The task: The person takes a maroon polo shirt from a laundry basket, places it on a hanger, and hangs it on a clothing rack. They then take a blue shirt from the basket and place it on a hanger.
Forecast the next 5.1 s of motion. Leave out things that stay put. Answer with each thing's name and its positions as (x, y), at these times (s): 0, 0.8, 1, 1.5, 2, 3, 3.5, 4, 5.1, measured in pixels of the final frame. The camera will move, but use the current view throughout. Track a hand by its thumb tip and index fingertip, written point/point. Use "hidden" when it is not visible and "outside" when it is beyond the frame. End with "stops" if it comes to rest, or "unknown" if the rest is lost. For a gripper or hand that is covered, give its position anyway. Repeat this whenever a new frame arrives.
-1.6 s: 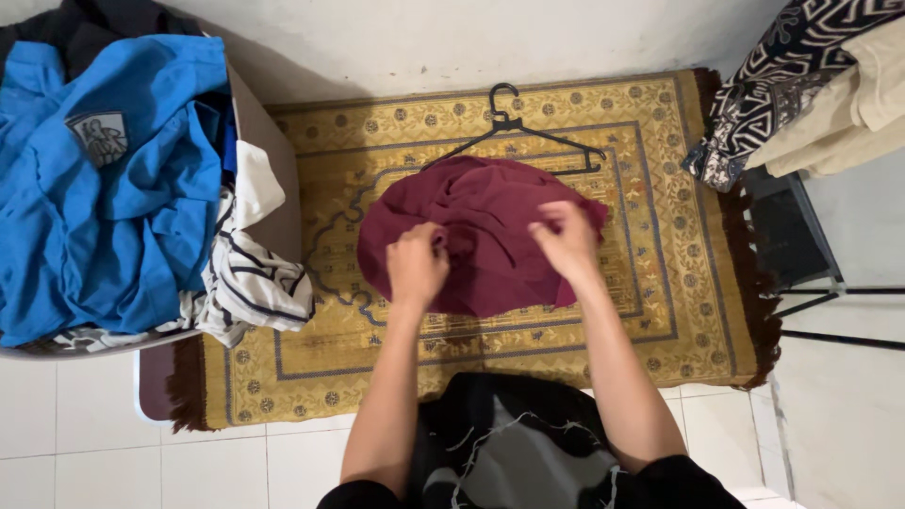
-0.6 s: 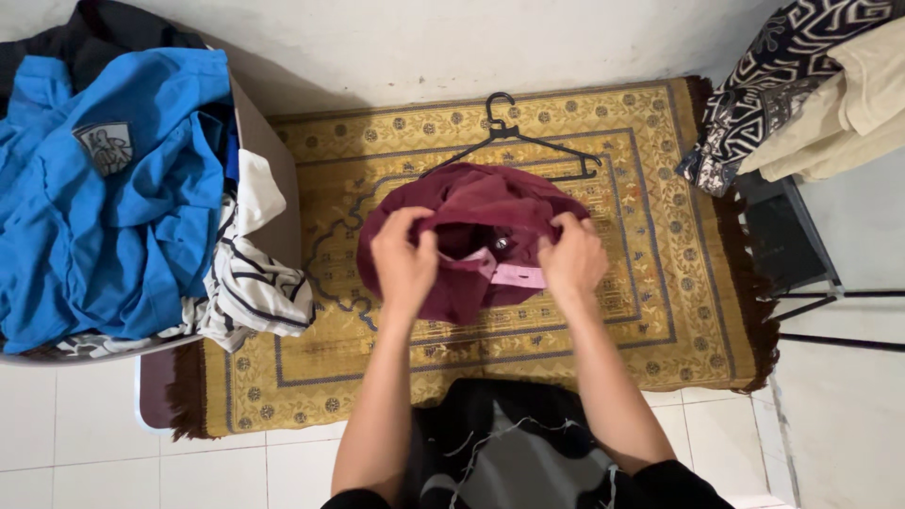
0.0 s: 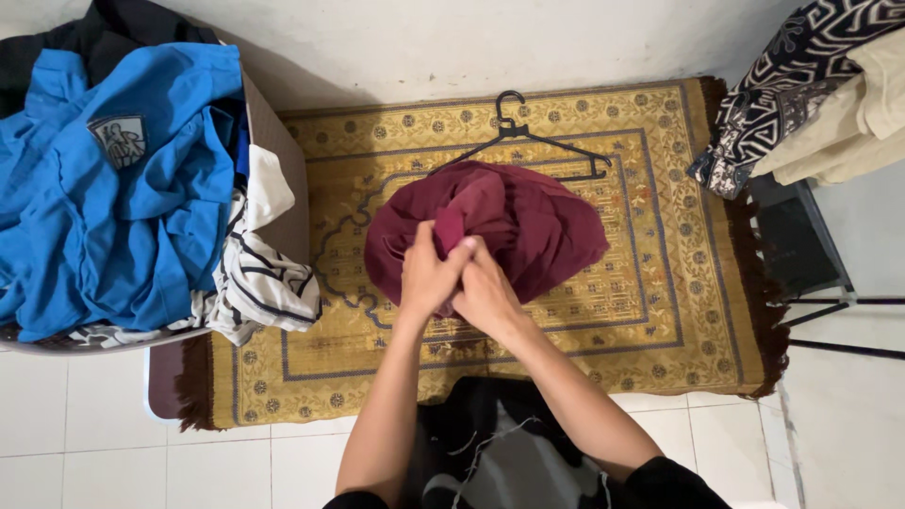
maroon polo shirt: (484, 226) (480, 237) (491, 227) (488, 215) (496, 230) (492, 220) (489, 222) (502, 234) (481, 228)
left hand: (465, 243)/(441, 226) (397, 236)/(370, 218) (483, 250)/(490, 243) (494, 245)/(497, 235) (452, 220)/(452, 219) (523, 246)/(512, 246) (504, 249)/(502, 249) (496, 209)/(492, 207) (570, 252)/(555, 232)
right hand: (453, 285)/(452, 256) (526, 254)/(535, 230) (518, 244)/(516, 233) (549, 239)/(554, 212) (585, 228)/(585, 223) (545, 248)/(546, 219) (543, 251)/(540, 221) (551, 214)/(543, 212) (567, 218)/(572, 215)

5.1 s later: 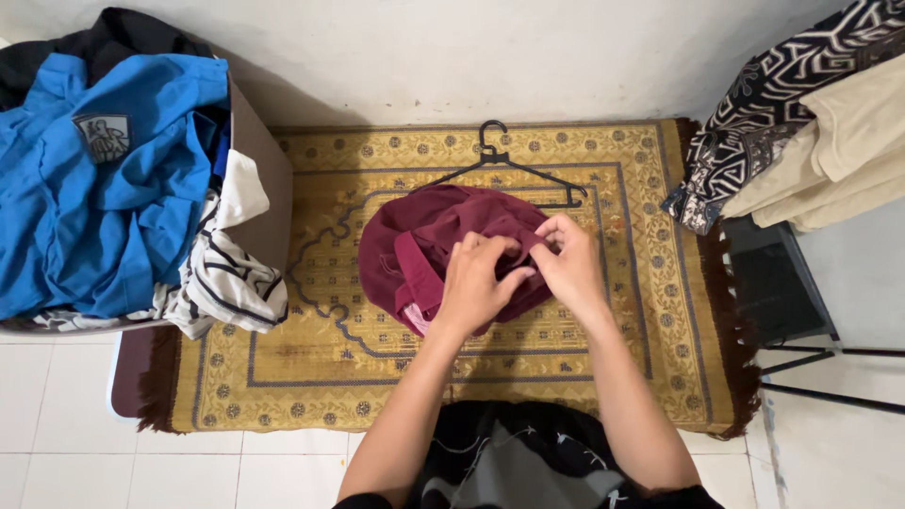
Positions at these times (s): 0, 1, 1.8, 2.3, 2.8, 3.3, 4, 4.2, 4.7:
maroon polo shirt: (445, 247) (445, 253) (459, 245) (448, 229) (459, 253) (469, 253) (478, 251) (474, 256) (468, 256)
left hand: (528, 273)/(514, 253) (506, 237)/(506, 227) (460, 255)/(450, 226) (465, 269)/(467, 237) (399, 248)/(390, 245) (446, 232)/(424, 227) (424, 236)/(436, 231) (434, 266)/(448, 256) (442, 253)/(440, 248)
right hand: (533, 241)/(537, 239) (509, 264)/(507, 223) (480, 257)/(488, 228) (529, 238)/(518, 225) (554, 228)/(548, 212) (550, 208)/(537, 199) (583, 223)/(577, 206) (559, 224)/(568, 206) (548, 240)/(545, 229)

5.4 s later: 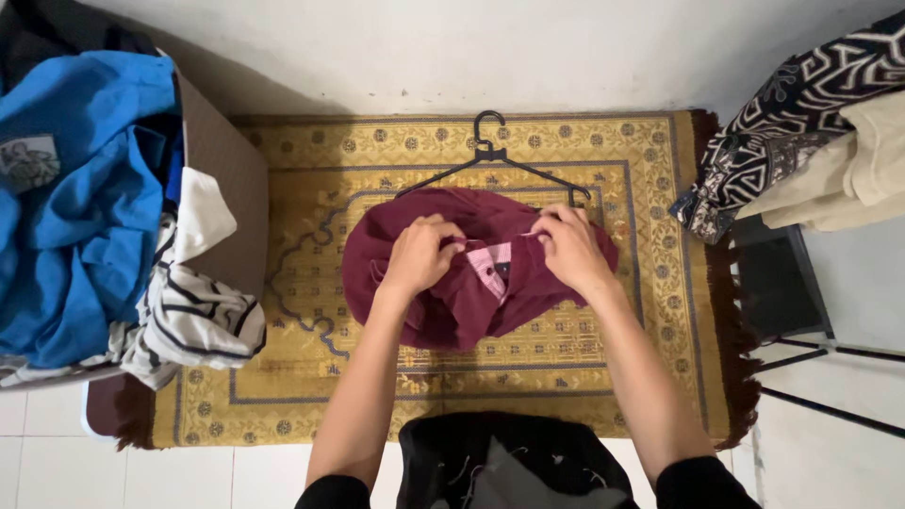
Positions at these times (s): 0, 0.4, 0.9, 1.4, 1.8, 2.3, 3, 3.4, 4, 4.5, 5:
black plastic hanger: (491, 158) (491, 158) (498, 159) (502, 153) (539, 134) (555, 145) (545, 171) (512, 213) (510, 214) (501, 189) (453, 182)
left hand: (459, 246)/(458, 240) (450, 207)/(451, 193) (450, 175)/(450, 153) (445, 169)/(445, 156) (470, 147)/(470, 135) (439, 204)/(435, 208) (455, 229)/(456, 222) (480, 232)/(480, 225) (491, 229)/(483, 224) (473, 207)/(470, 196) (439, 199)/(439, 193)
right hand: (544, 238)/(538, 232) (552, 195)/(547, 195) (537, 174)/(536, 151) (540, 163)/(540, 158) (558, 130)/(560, 134) (576, 129)/(583, 141) (565, 161)/(573, 176) (533, 207)/(541, 211) (533, 210)/(538, 222) (544, 199)/(548, 197) (537, 215)/(509, 191)

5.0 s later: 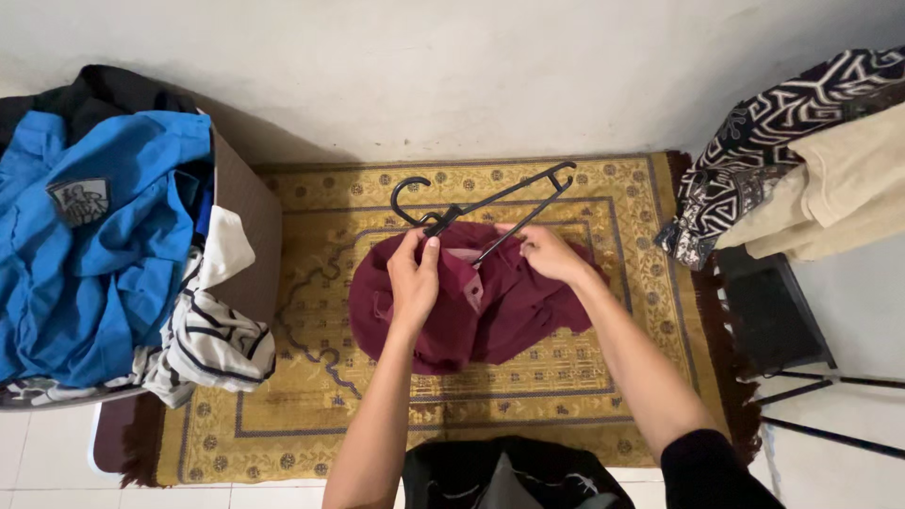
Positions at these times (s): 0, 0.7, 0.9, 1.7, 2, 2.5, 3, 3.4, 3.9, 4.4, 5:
black plastic hanger: (447, 222) (435, 245) (447, 251) (485, 263) (497, 267) (512, 239) (495, 252) (492, 245) stops
left hand: (434, 238)/(434, 232) (421, 255)/(423, 242) (429, 260)/(429, 251) (481, 269)/(468, 256) (479, 276)/(479, 253) (459, 277)/(460, 262) (455, 283)/(439, 267) (447, 276)/(432, 259) (486, 329)/(476, 319) (486, 332)/(478, 331) (494, 315)/(483, 319)
right hand: (526, 249)/(499, 229) (576, 246)/(566, 245) (584, 244)/(574, 240) (562, 267)/(554, 243) (512, 277)/(509, 254) (528, 239)/(525, 231) (511, 252)/(508, 251) (508, 294)/(507, 286) (505, 309)/(516, 313) (502, 305)/(512, 298) (516, 322)/(520, 314)

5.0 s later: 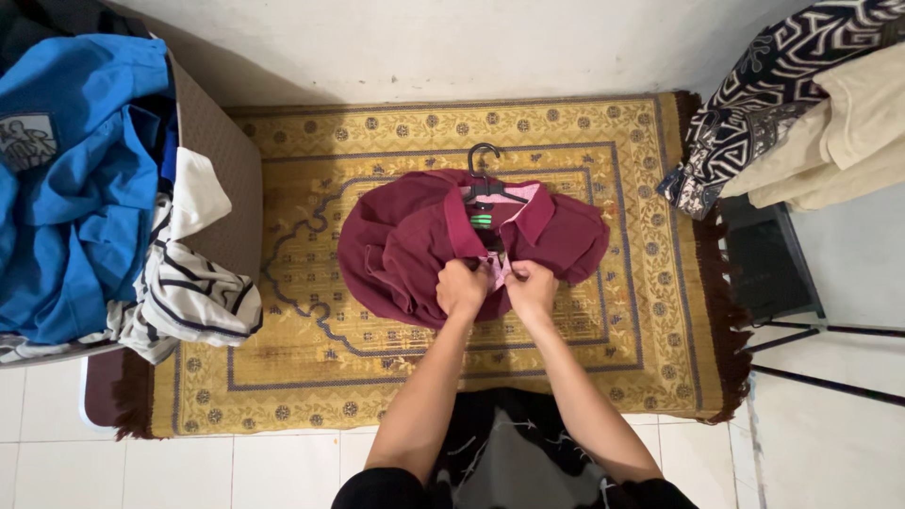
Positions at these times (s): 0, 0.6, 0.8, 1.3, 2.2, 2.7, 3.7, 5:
left hand: (486, 265)/(475, 269) (495, 263)/(499, 235) (476, 250)/(483, 238) (478, 219)/(473, 197) (485, 244)/(482, 242) (488, 245)/(488, 243) (495, 247)/(492, 243) (477, 235)/(484, 215)
right hand: (509, 272)/(513, 264) (512, 262)/(518, 256) (513, 259)/(519, 251) (504, 252)/(511, 248) (502, 243)/(505, 242) (506, 250)/(507, 245) (502, 251)/(500, 248) (507, 233)/(508, 210)

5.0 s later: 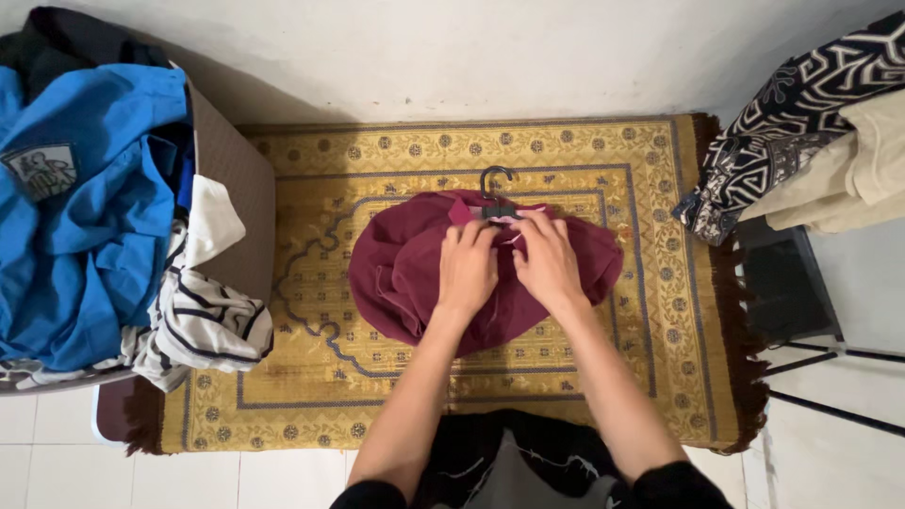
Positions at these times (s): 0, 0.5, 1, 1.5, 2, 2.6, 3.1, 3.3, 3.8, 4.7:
left hand: (489, 252)/(496, 233) (490, 239)/(491, 237) (492, 241)/(497, 228) (496, 259)/(500, 252) (486, 251)/(492, 248) (495, 252)/(500, 242) (503, 262)/(505, 244) (501, 262)/(504, 245) (501, 264)/(501, 248) (499, 270)/(497, 263)
right hand: (518, 250)/(520, 228) (514, 252)/(516, 247) (508, 254)/(512, 248) (508, 263)/(511, 259) (504, 269)/(503, 267) (506, 264)/(508, 253) (507, 256)/(510, 248) (508, 259)/(513, 253) (513, 263)/(512, 253) (514, 269)/(513, 261)

